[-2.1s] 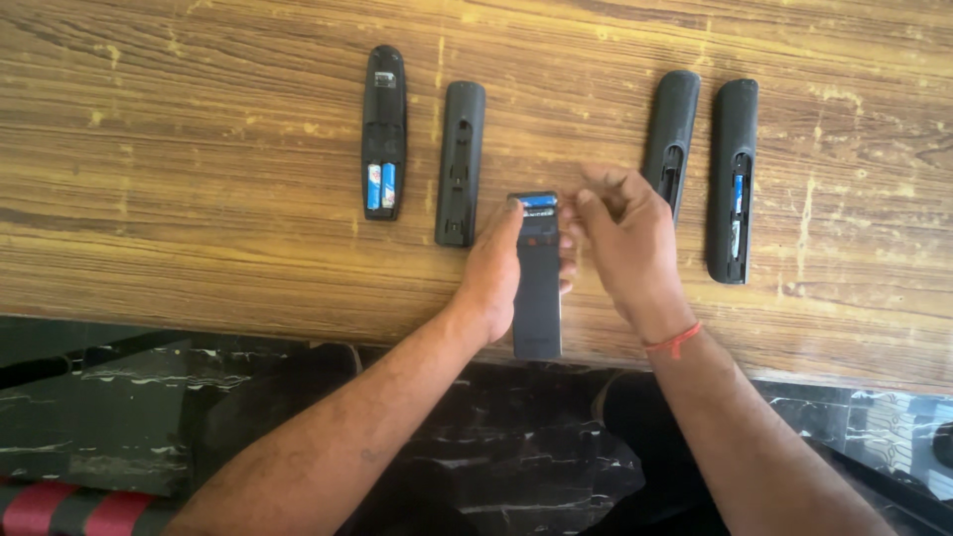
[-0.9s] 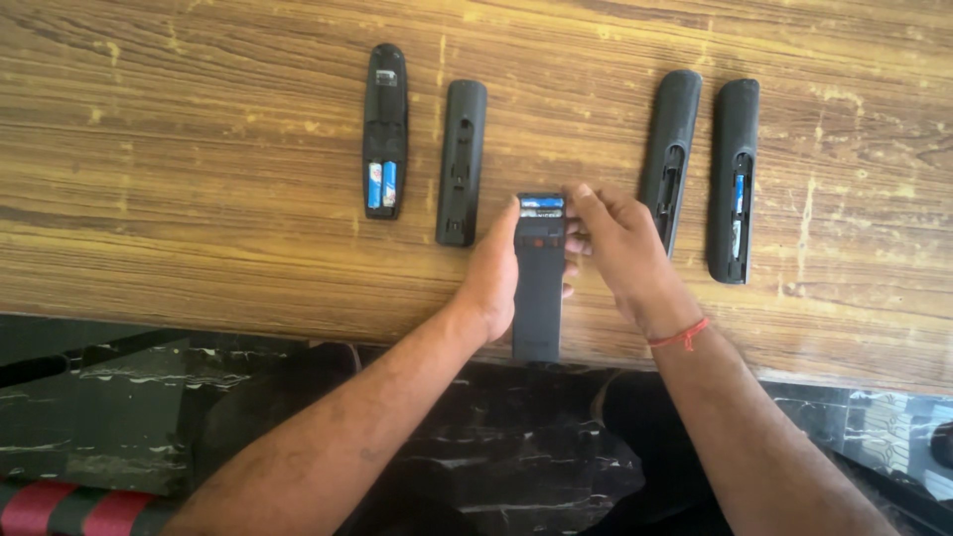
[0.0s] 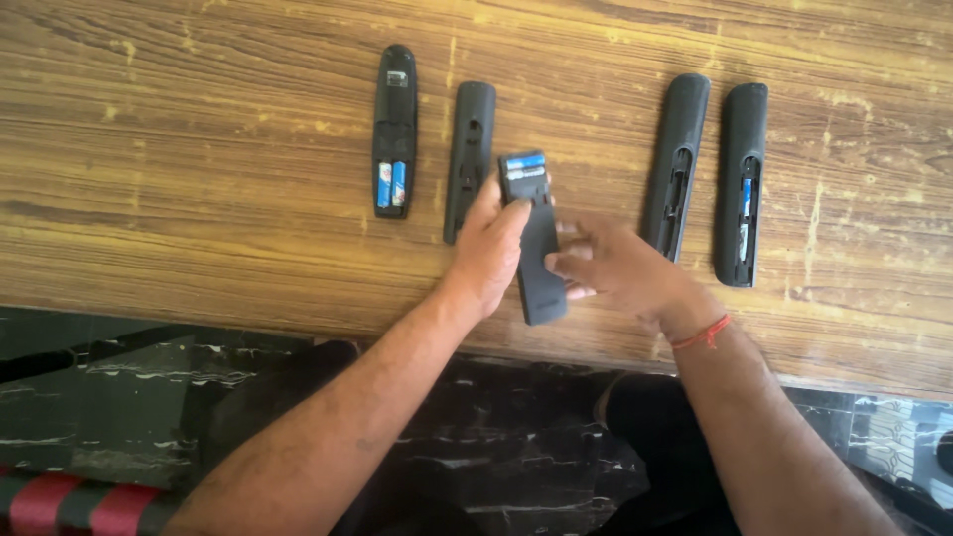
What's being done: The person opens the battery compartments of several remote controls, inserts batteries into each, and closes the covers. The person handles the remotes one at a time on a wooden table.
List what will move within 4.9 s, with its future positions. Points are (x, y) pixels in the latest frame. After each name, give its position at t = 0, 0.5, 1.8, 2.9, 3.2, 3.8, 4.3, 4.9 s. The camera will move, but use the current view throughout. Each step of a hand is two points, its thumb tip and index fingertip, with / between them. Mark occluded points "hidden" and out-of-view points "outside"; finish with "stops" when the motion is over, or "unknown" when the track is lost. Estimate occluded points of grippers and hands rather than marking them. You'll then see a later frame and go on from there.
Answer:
glossy curved black remote: (395, 132) (395, 132) (395, 132) (468, 130) (488, 138) (497, 141) (467, 131) (446, 126)
short rounded dark grey remote: (469, 161) (469, 161) (539, 167) (528, 115) stops
flat rectangular black remote: (533, 238) (596, 178) (612, 166) stops
blue and white AA battery: (399, 183) (399, 183) (399, 183) (478, 185) (494, 210) (495, 214) (490, 204) (509, 199)
blue and white AA battery: (384, 185) (384, 185) (384, 185) (464, 190) (479, 210) (487, 214) (474, 204) (459, 192)
slim blue AAA battery: (524, 161) (605, 107) (616, 107) (622, 97) stops
black and silver AAA battery: (526, 173) (604, 116) (616, 116) (622, 107) stops
left hand: (528, 200)/(538, 170) (436, 159)/(394, 97) (567, 228)/(562, 176) (499, 176)/(477, 161) (450, 161)/(498, 173) (463, 173)/(504, 184) (449, 169)/(481, 173) (436, 157)/(469, 167)
right hand: (548, 261)/(535, 229) (605, 203)/(623, 171) (576, 236)/(581, 187) (509, 201)/(505, 169) (507, 197)/(490, 175) (509, 199)/(485, 178) (517, 198)/(490, 166) (513, 193)/(535, 140)

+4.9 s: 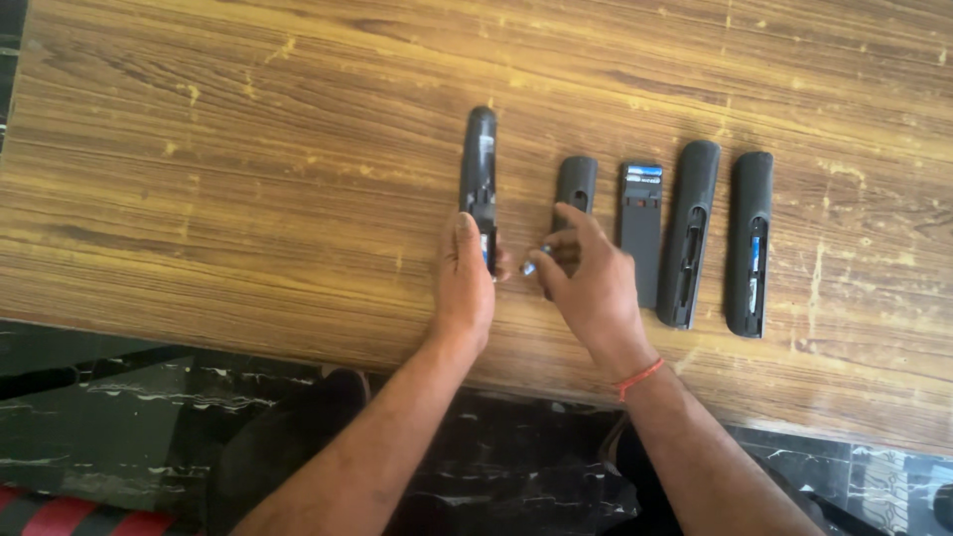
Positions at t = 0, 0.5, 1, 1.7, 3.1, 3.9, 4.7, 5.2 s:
glossy curved black remote: (478, 191) (482, 194) (504, 189) (521, 186) (490, 183) (499, 190) stops
blue and white AA battery: (485, 250) (488, 251) (521, 254) (526, 248) (543, 247) (551, 237) (514, 247) (512, 246)
left hand: (464, 215)/(494, 225) (465, 219)/(496, 224) (486, 216)/(524, 204) (504, 228)/(523, 198) (467, 209)/(505, 213) (493, 221)/(506, 191) (472, 212)/(515, 220) (475, 217)/(517, 222)
right hand: (536, 254)/(559, 205) (563, 242)/(560, 212) (544, 250)/(554, 208) (524, 267)/(536, 258) (546, 256)/(552, 222) (558, 242)/(563, 213) (529, 268)/(528, 245) (520, 273)/(527, 256)

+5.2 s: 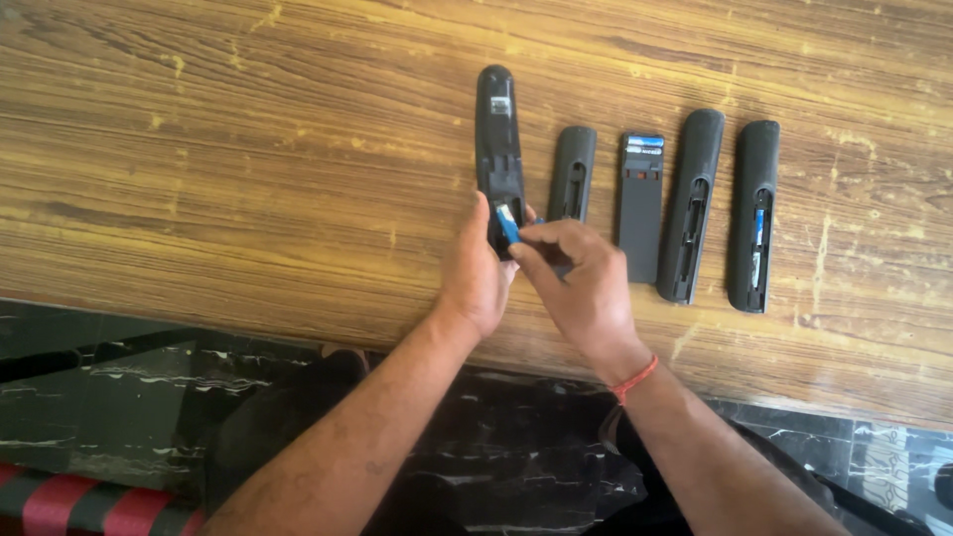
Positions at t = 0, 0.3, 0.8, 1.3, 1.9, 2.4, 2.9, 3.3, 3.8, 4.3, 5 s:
glossy curved black remote: (500, 164) (504, 164) (491, 157) (477, 146) (516, 162) (481, 139) (433, 156) stops
short rounded dark grey remote: (570, 194) (570, 194) (570, 194) (570, 194) (570, 194) (570, 194) (570, 194) (542, 194) (498, 166) (497, 194) (497, 194)
flat rectangular black remote: (640, 207) (640, 207) (640, 207) (640, 207) (640, 207) (640, 207) (640, 207) (640, 207) (640, 207) (610, 211) (562, 274)
blue and white AA battery: (529, 247) (529, 247) (529, 247) (533, 236) (526, 226) (490, 200) (441, 191) (440, 195) (432, 209) stops
blue and white AA battery: (508, 225) (504, 227) (492, 222) (479, 211) (509, 229) (478, 202) (458, 204) (441, 206) (419, 208) stops
slim blue AAA battery: (643, 140) (643, 140) (643, 140) (643, 140) (643, 140) (643, 140) (643, 140) (643, 140) (643, 140) (608, 154) (564, 197)
black and silver AAA battery: (643, 149) (643, 149) (643, 149) (643, 149) (643, 149) (643, 149) (643, 149) (643, 149) (643, 149) (607, 163) (563, 208)
left hand: (471, 196)/(514, 201) (474, 197)/(521, 206) (464, 193)/(508, 197) (453, 178)/(490, 176) (485, 196)/(515, 199) (451, 174)/(493, 179) (429, 175)/(408, 155) (437, 193)/(409, 166) (513, 212)/(508, 175) (577, 273)/(566, 242) (537, 225)/(591, 253)
right hand: (516, 253)/(524, 235) (508, 252)/(517, 228) (545, 227)/(540, 206) (529, 264)/(542, 212) (530, 250)/(537, 207) (513, 266)/(499, 225) (575, 229)/(597, 193) (514, 263)/(563, 192) (535, 233)/(564, 181) (594, 240)/(642, 188) (606, 217)/(610, 200)

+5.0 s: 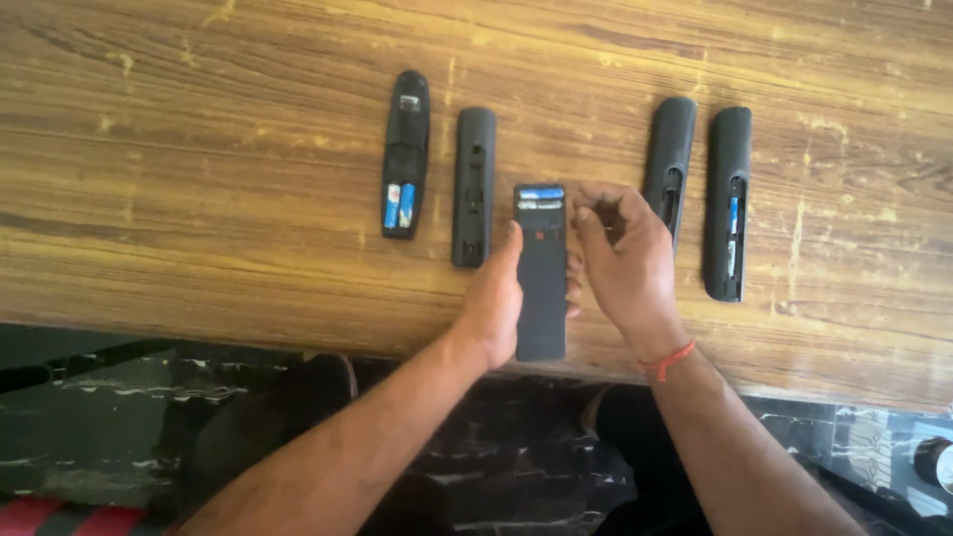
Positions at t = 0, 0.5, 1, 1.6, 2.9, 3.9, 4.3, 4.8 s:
flat rectangular black remote: (541, 272) (557, 279) (555, 282) (551, 285) (546, 286) (566, 250) (570, 239) (581, 248)
slim blue AAA battery: (541, 194) (559, 210) (559, 215) (604, 229) (639, 221) stops
black and silver AAA battery: (541, 205) (557, 220) (555, 225) (550, 227) (553, 231) (620, 191) (615, 192) (563, 209)
left hand: (515, 221)/(569, 248) (531, 239)/(569, 253) (535, 242)/(569, 245) (529, 244)/(560, 251) (545, 248)/(567, 239) (572, 237)/(549, 187) (571, 245)/(549, 191) (505, 237)/(480, 160)
right hand: (584, 212)/(587, 194) (583, 220)/(592, 199) (585, 218)/(594, 202) (620, 206)/(638, 187) (559, 232)/(563, 220) (628, 198)/(629, 183) (622, 200)/(616, 183) (584, 213)/(594, 193)

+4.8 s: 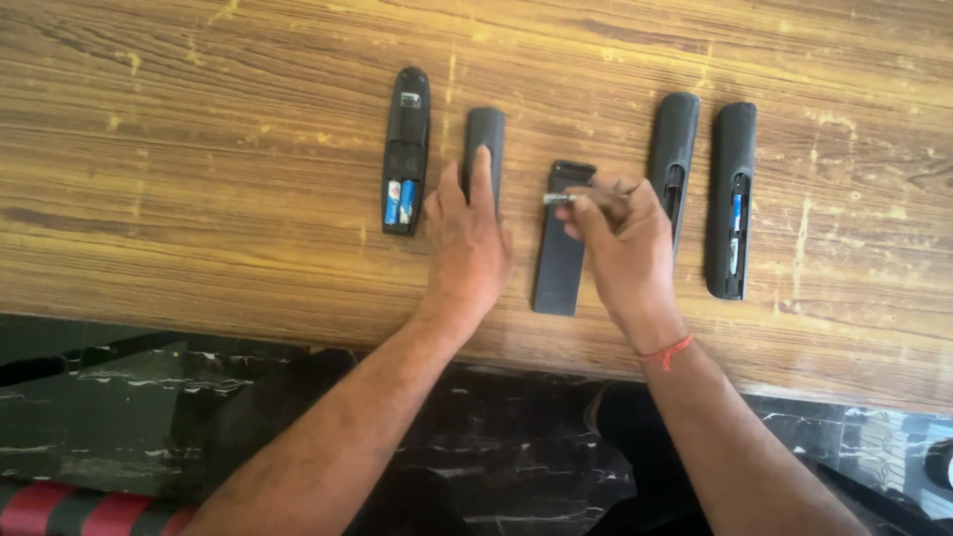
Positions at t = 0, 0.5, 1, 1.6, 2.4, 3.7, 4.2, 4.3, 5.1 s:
short rounded dark grey remote: (482, 167) (492, 176) (515, 183) (492, 173) (509, 187) (519, 193) (476, 171) (478, 167) (468, 173)
flat rectangular black remote: (563, 238) (563, 238) (563, 238) (563, 238) (563, 238) (563, 238) (563, 233) (562, 230) (513, 188)
slim blue AAA battery: (636, 209) (636, 209) (636, 209) (636, 209) (626, 194) (525, 192) (480, 174) (479, 171) (468, 170)
black and silver AAA battery: (558, 198) (546, 212) (525, 236) (502, 225) (512, 236) (518, 232) (499, 225) (495, 224) (464, 213)
left hand: (503, 228)/(477, 151) (536, 205)/(508, 182) (492, 180)/(524, 189) (474, 175)/(514, 189) (488, 184)/(526, 192) (508, 198)/(524, 201) (477, 205)/(451, 147) (477, 213)/(457, 154) (537, 292)/(557, 246)
right hand: (581, 202)/(590, 182) (571, 208)/(574, 199) (540, 230)/(545, 215) (547, 250)/(531, 216) (623, 218)/(636, 170) (561, 235)/(542, 199) (531, 269)/(587, 196) (526, 271)/(582, 197) (629, 215)/(672, 164)

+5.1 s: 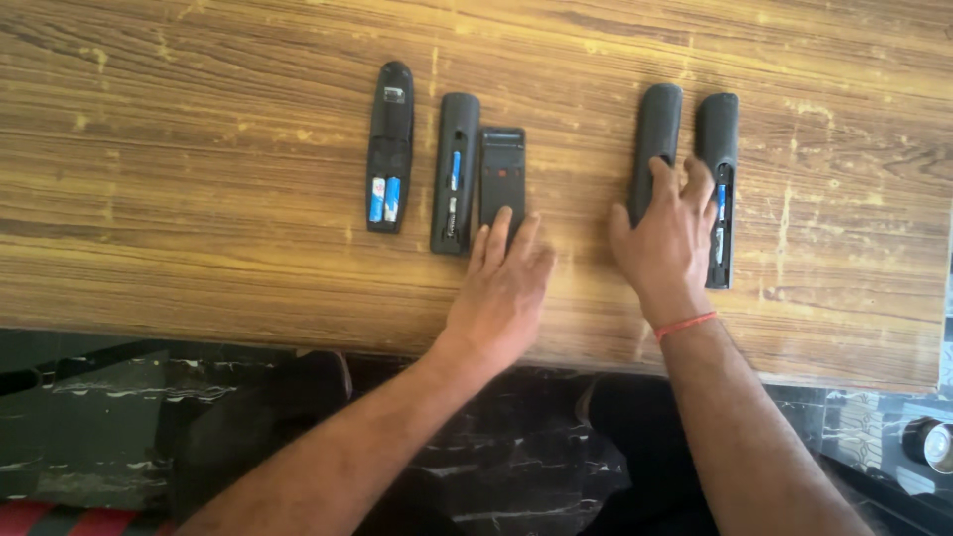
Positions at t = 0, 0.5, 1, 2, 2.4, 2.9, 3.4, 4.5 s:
flat rectangular black remote: (502, 191) (490, 182) (480, 182) stops
long dark grey remote: (652, 167) (571, 190) stops
long dark grey remote with slanted end: (718, 189) (718, 189) (708, 164) (481, 144) (512, 145) (543, 161) (503, 153) (514, 166)
pale silver AAA battery: (719, 246) (719, 246) (666, 237) (536, 215) (537, 219) (538, 224) (540, 229) (630, 223)
left hand: (528, 292)/(547, 245) (513, 263)/(520, 216) (536, 260)/(537, 211) (494, 184)/(534, 161) (519, 201)/(555, 176) (543, 216)/(571, 195) (523, 203)/(520, 159) (512, 200)/(524, 171)
right hand: (618, 212)/(660, 160) (540, 230)/(560, 176) (667, 200)/(723, 152) (546, 224)/(560, 169) (549, 218)/(534, 200) (553, 225)/(533, 200) (562, 207)/(560, 170) (642, 203)/(637, 197)

